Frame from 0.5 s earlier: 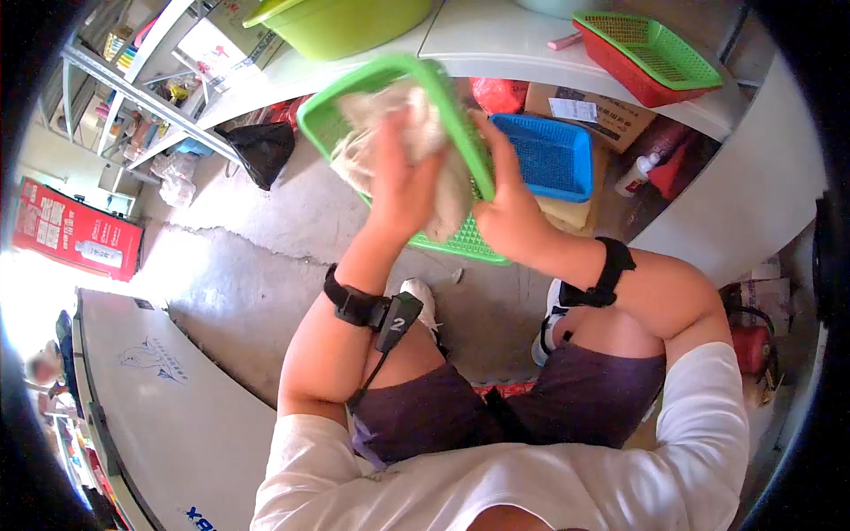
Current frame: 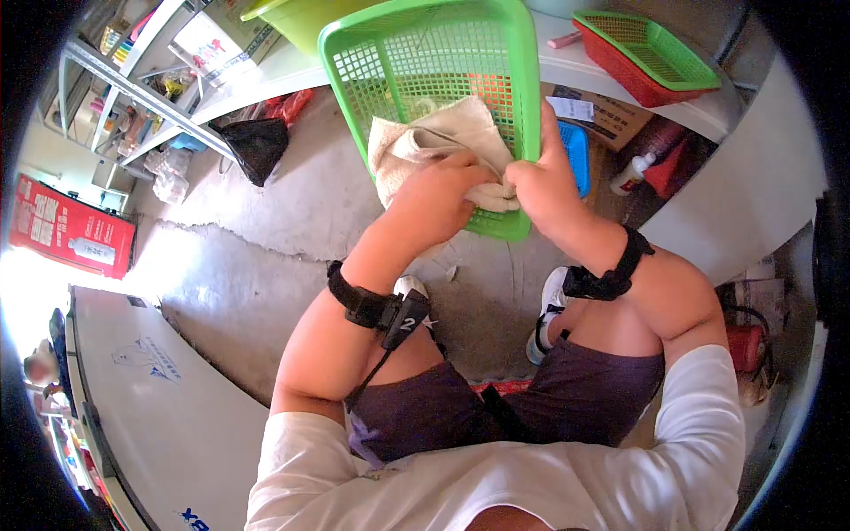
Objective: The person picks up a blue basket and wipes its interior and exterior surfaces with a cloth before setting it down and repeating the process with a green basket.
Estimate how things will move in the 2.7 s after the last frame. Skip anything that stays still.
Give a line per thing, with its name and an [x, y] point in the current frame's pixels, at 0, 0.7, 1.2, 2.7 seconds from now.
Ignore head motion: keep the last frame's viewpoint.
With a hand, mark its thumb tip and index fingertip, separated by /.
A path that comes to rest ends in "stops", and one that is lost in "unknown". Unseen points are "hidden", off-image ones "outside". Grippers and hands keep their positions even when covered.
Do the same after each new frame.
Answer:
green perforated plastic basket: [436, 106] [433, 125] [407, 106] [379, 198]
beige wiping cloth: [436, 149] [392, 142] [421, 182] [433, 263]
left hand: [466, 200]/[492, 182] [354, 140]/[356, 100] [479, 196]/[506, 160] [452, 231]/[462, 198]
right hand: [513, 167]/[519, 89] [512, 174]/[504, 97] [504, 177]/[495, 94] [472, 210]/[421, 150]

